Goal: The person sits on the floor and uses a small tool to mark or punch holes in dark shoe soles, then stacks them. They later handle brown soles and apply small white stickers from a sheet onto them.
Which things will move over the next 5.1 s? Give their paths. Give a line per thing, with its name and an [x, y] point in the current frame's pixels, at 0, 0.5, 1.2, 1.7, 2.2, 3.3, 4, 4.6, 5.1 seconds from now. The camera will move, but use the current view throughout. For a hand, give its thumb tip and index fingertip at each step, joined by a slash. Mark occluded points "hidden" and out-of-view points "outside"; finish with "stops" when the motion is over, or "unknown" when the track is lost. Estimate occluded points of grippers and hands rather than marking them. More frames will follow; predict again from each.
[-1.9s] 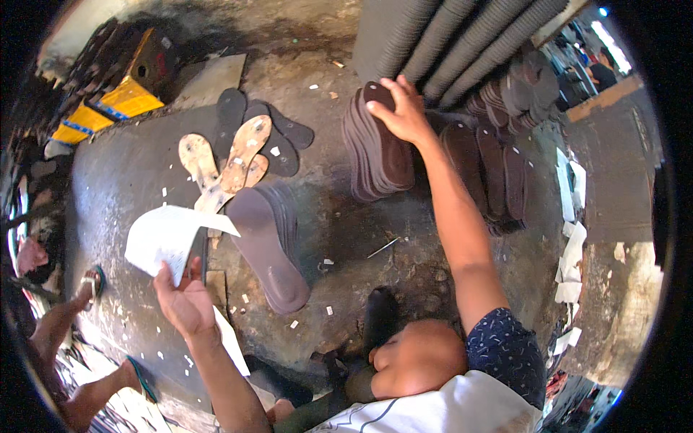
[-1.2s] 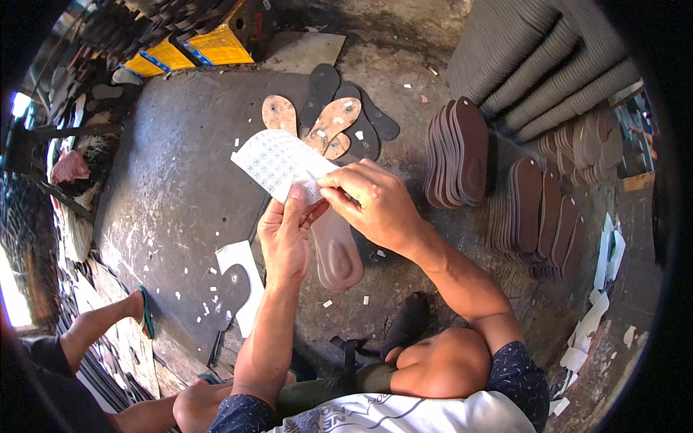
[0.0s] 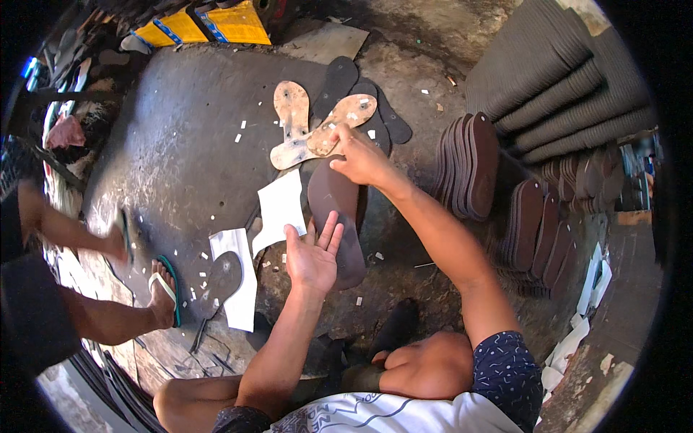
white sticker sheet: [280, 208] [272, 216] [279, 190] [274, 172] [282, 159] [298, 165] [300, 162] [300, 165] [284, 194]
small bunch of brown soles: [336, 211] [333, 224] [385, 193] [404, 200] stops
left hand: [284, 225]/[304, 218] [280, 226]/[295, 219] [280, 208]/[288, 203] [286, 197]/[295, 188] [286, 194]/[298, 183] [303, 200]/[313, 198] [302, 205]/[308, 192] [300, 203]/[302, 200] [281, 223]/[290, 214]
right hand: [333, 155]/[336, 134] [346, 162]/[350, 156] [413, 142]/[403, 136] [315, 198]/[315, 186] [316, 199]/[321, 190] [317, 205]/[324, 173] [318, 206]/[328, 169] [317, 212]/[325, 174] [365, 161]/[379, 141]

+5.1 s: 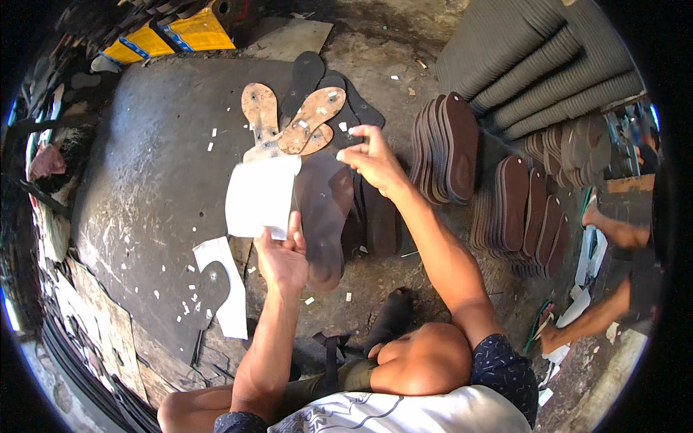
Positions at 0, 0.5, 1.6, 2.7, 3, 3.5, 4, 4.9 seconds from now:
white sticker sheet: [261, 197] [270, 205] [266, 194] [263, 170] [269, 170] [273, 194] [278, 190] [284, 168]
small bunch of brown soles: [324, 220] [324, 220] [319, 208] [377, 202] [377, 202] [377, 202] [377, 202] hidden
small bunch of brown soles: hidden hidden hidden [321, 250] [321, 250] [321, 250] [321, 216] [384, 199]
left hand: [261, 227]/[270, 217] [269, 236]/[274, 229] [267, 219]/[267, 211] [261, 196]/[274, 196] [266, 197]/[279, 198] [276, 232]/[278, 228] [270, 229]/[277, 222] [267, 195]/[274, 198]
right hand: [339, 156]/[353, 133] [333, 158]/[343, 135] [322, 164]/[323, 147] [294, 199]/[292, 188] [290, 200]/[285, 178] [325, 158]/[330, 138] [332, 161]/[338, 154] [296, 202]/[297, 195]

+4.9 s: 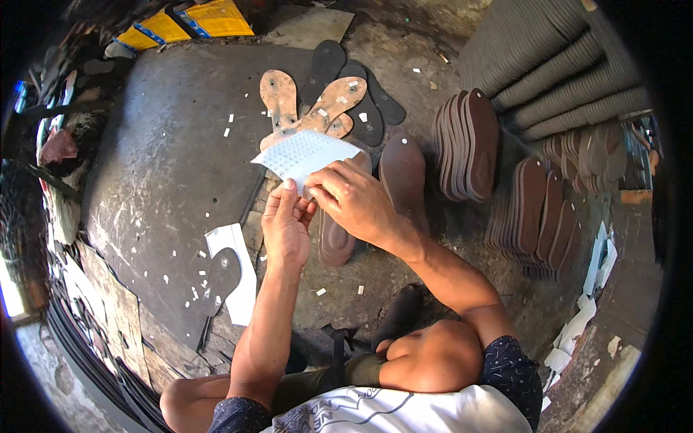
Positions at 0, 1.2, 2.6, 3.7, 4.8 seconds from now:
white sticker sheet: [303, 156] [277, 171] [268, 174] [240, 195] [238, 230]
brown shoe sole: [337, 238] [337, 238] [400, 182] [410, 200] [417, 179]
short stack of brown soles: hidden hidden hidden [398, 208] [406, 185]
left hand: [284, 183]/[291, 186] [266, 208]/[273, 205] [249, 200]/[252, 202] [213, 224]/[204, 220] [423, 200]/[389, 174]
right hand: [314, 191]/[316, 184] [367, 128]/[378, 109] [399, 125]/[395, 116] [341, 140]/[349, 143] [490, 135]/[483, 140]

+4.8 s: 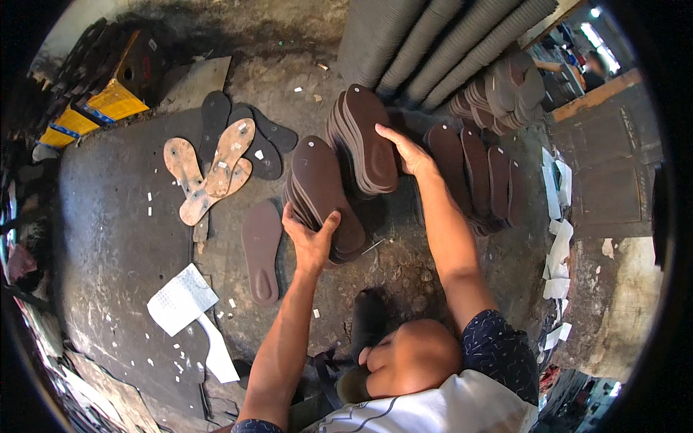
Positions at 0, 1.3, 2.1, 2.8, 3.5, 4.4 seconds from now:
tall stack of brown soles: [364, 140] [318, 192] [299, 193] [291, 155] stops
brown shoe sole: [324, 195] [268, 230] [251, 235] [268, 246] [261, 258] [188, 277]
short stack of brown soles: [314, 206] [284, 236] [259, 241] stops
left hand: [333, 213]/[297, 200] [251, 222]/[227, 214] [243, 222]/[217, 205] [262, 228]/[227, 195] [246, 231]/[218, 198] [158, 254]/[145, 241]
right hand: [379, 125]/[379, 131] [324, 181]/[313, 187] [318, 179]/[331, 173] [254, 195]/[256, 182] [244, 199]/[242, 187] [251, 158]/[252, 160]

